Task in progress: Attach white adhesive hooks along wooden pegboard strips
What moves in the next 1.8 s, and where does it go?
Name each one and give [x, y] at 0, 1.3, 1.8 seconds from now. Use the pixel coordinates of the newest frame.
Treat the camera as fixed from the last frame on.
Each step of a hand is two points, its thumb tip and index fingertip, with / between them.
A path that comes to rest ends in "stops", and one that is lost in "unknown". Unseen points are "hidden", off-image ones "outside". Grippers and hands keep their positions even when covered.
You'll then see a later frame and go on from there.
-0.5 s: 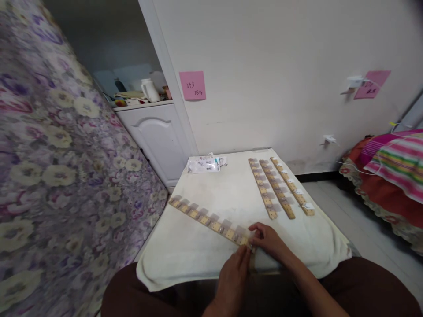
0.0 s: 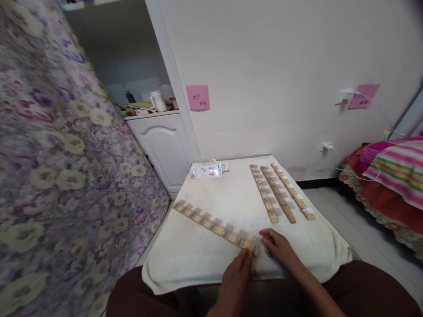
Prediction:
left hand: [244, 273]/[253, 253] [233, 265]/[234, 258] [230, 265]/[232, 257]
right hand: [263, 239]/[260, 236] [256, 257]/[259, 251] [251, 262]/[252, 258]

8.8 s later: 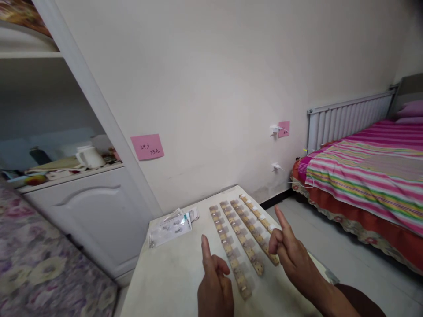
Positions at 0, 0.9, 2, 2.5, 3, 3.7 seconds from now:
left hand: [218, 275]/[202, 241] [221, 278]/[219, 250] [244, 290]/[236, 274] [242, 287]/[235, 272] [240, 288]/[238, 280] [239, 282]/[240, 288]
right hand: [279, 244]/[278, 210] [274, 253]/[266, 231] [253, 298]/[250, 292] [249, 286]/[249, 293] [248, 286]/[254, 294] [246, 285]/[253, 294]

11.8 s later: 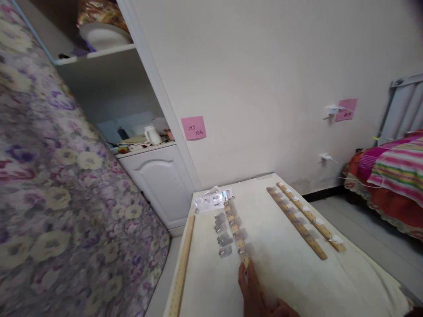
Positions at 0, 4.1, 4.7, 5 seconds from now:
wooden pegboard strip: [241, 244] [190, 257] [194, 242] [194, 242]
left hand: [278, 310]/[250, 264] [206, 250]/[209, 245] [225, 252]/[225, 243] [222, 257]/[220, 244]

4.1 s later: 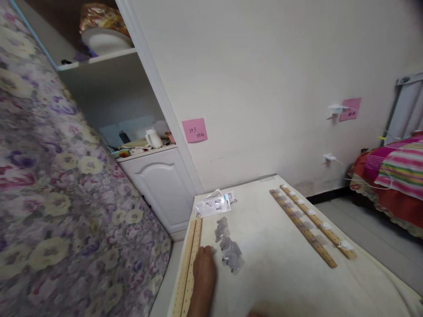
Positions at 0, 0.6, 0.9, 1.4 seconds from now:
wooden pegboard strip: [193, 264] [197, 248] stops
left hand: [209, 257]/[212, 251] [229, 259]/[229, 249] [226, 264]/[224, 250] [221, 269]/[214, 255]

